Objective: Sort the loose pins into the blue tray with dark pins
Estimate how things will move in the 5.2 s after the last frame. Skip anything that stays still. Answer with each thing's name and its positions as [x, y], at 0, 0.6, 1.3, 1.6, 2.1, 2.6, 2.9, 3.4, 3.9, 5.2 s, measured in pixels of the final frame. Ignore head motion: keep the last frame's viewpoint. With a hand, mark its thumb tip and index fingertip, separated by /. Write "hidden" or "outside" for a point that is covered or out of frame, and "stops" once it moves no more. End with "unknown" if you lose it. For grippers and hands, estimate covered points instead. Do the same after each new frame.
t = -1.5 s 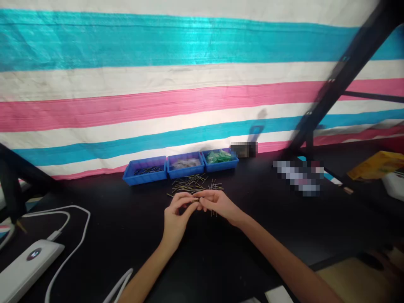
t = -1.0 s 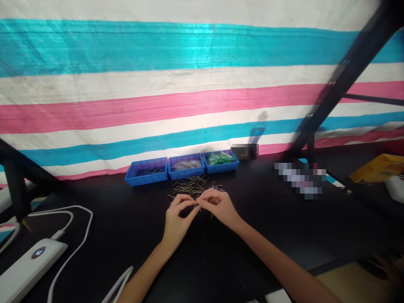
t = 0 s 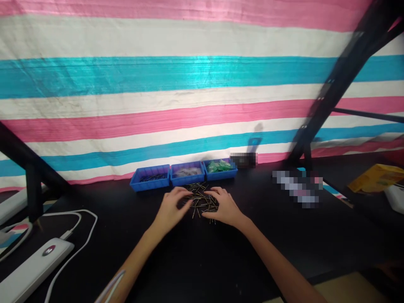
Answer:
pile of loose metal pins: [199, 200] [189, 194] [189, 194] [189, 194] [189, 194] [189, 194] [195, 196] [191, 196] [192, 195] [195, 194]
thin dark pin: hidden [199, 208] [196, 205] [194, 207] [188, 197] hidden hidden hidden hidden hidden
left hand: [190, 201]/[193, 195] [194, 213]/[200, 211] [195, 207]/[196, 208] [193, 206]/[193, 207] [189, 200]/[190, 197] [183, 195]/[184, 186] [195, 214]/[193, 212] [185, 208]/[174, 196] [197, 210]/[196, 198] [197, 210]/[198, 209]
right hand: [205, 215]/[205, 194] [202, 206]/[203, 207] [198, 207]/[198, 201] [197, 210]/[194, 212] [201, 204]/[202, 206] [213, 208]/[215, 194] [218, 219]/[218, 195] [208, 205]/[206, 198] [205, 200]/[204, 198] [200, 203]/[200, 205]

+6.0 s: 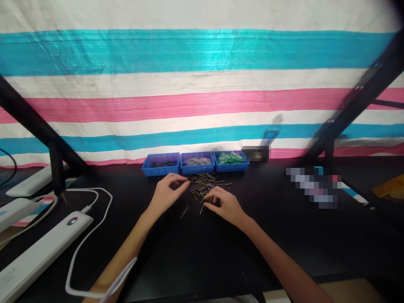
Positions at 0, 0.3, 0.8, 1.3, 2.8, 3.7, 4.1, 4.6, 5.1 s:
thin dark pin: [184, 213] [186, 216] [200, 206] [202, 202] hidden hidden hidden hidden hidden
left hand: [187, 182]/[186, 180] [188, 212]/[183, 211] [199, 208]/[199, 210] [201, 205]/[200, 203] [207, 185]/[208, 175] [207, 211]/[198, 208] [203, 202]/[201, 203] [205, 198]/[204, 197] [202, 195]/[202, 194]
right hand: [207, 204]/[205, 201] [206, 205]/[204, 203] [203, 207]/[200, 206] [206, 200]/[204, 200] [210, 200]/[207, 198] [209, 207]/[209, 194] [208, 202]/[205, 198] [210, 195]/[209, 196] [209, 194]/[208, 195]

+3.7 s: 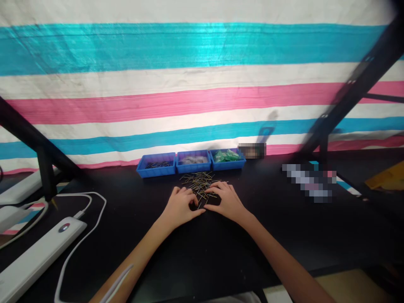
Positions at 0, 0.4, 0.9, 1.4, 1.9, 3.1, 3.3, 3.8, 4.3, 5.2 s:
thin dark pin: hidden [183, 219] [183, 219] [183, 219] [183, 219] [198, 199] [198, 196] [197, 196] [196, 196] [155, 164]
left hand: [204, 210]/[196, 208] [200, 201]/[198, 203] [202, 197]/[201, 197] [199, 195]/[199, 193] [185, 177]/[182, 165] [198, 202]/[198, 201] [197, 198]/[196, 197] [199, 199]/[199, 200] [199, 200]/[199, 197] [158, 163]/[151, 158]
right hand: [207, 206]/[206, 193] [205, 201]/[202, 197] [207, 195]/[206, 195] [206, 194]/[205, 194] [209, 196]/[204, 194] [202, 203]/[202, 203] [202, 202]/[202, 203] [205, 197]/[203, 192] [206, 196]/[206, 196] [207, 199]/[202, 196]

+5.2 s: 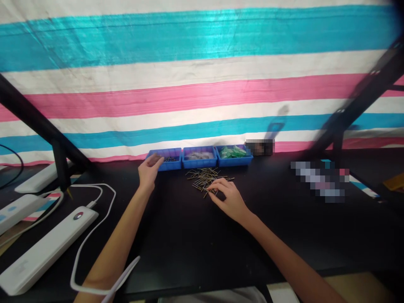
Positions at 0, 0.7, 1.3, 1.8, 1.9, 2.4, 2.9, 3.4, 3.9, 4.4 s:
thin dark pin: hidden hidden hidden hidden hidden [209, 187] [207, 189] [209, 186] [189, 171] hidden
left hand: [164, 158]/[158, 153] [208, 199]/[209, 195] [208, 195]/[209, 190] [207, 193]/[208, 190] [207, 192]/[208, 188] [207, 189]/[209, 185] [209, 192]/[210, 191] [206, 188]/[208, 187] [188, 174]/[188, 172] [176, 153]/[168, 144]
right hand: [213, 194]/[208, 191] [221, 198]/[226, 176] [218, 190]/[213, 185] [218, 184]/[216, 183] [217, 183]/[216, 187] [211, 186]/[208, 191] [210, 191]/[208, 189] [214, 185]/[213, 185] [217, 183]/[216, 180] [217, 187]/[216, 182]

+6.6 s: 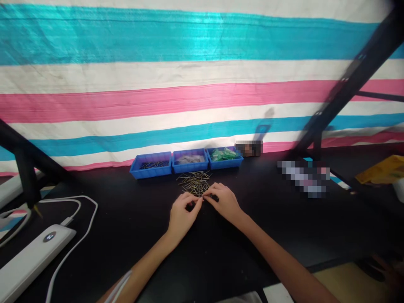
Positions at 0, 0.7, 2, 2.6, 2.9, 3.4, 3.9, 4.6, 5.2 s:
thin dark pin: [202, 197] [201, 196] [155, 158] hidden hidden hidden hidden hidden hidden
thin dark pin: hidden hidden hidden hidden hidden [204, 194] [202, 194] [201, 196] [168, 168]
left hand: [201, 200]/[202, 204] [202, 200]/[202, 198] [158, 156]/[154, 153] [195, 212]/[193, 212] [199, 203]/[203, 199] [203, 203]/[204, 197] [201, 199]/[202, 196] [202, 200]/[200, 199] [168, 169]/[166, 167]
right hand: [206, 197]/[204, 198] [204, 196]/[202, 196] [204, 202]/[200, 200] [224, 198]/[222, 195] [212, 200]/[208, 197] [208, 195]/[205, 194] [205, 194]/[204, 195] [203, 195]/[202, 196] [208, 190]/[206, 193]

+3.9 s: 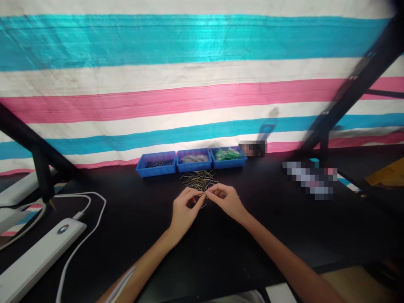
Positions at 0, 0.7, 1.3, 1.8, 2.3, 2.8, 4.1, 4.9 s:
thin dark pin: [205, 193] [204, 195] [172, 167] hidden hidden hidden hidden hidden
thin dark pin: [203, 206] [203, 206] [203, 206] [203, 206] [207, 209] [210, 213] [204, 203] hidden
left hand: [205, 197]/[205, 195] [205, 198]/[204, 197] [172, 168]/[171, 166] [206, 205]/[197, 205] [198, 201]/[194, 201] [210, 216]/[209, 213] [203, 205]/[202, 205] [170, 175]/[167, 167]
right hand: [208, 193]/[207, 194] [207, 193]/[205, 195] [211, 189]/[209, 191] [220, 183]/[218, 187] [232, 201]/[233, 192] [215, 198]/[215, 199] [207, 202]/[206, 201] [218, 195]/[217, 191]

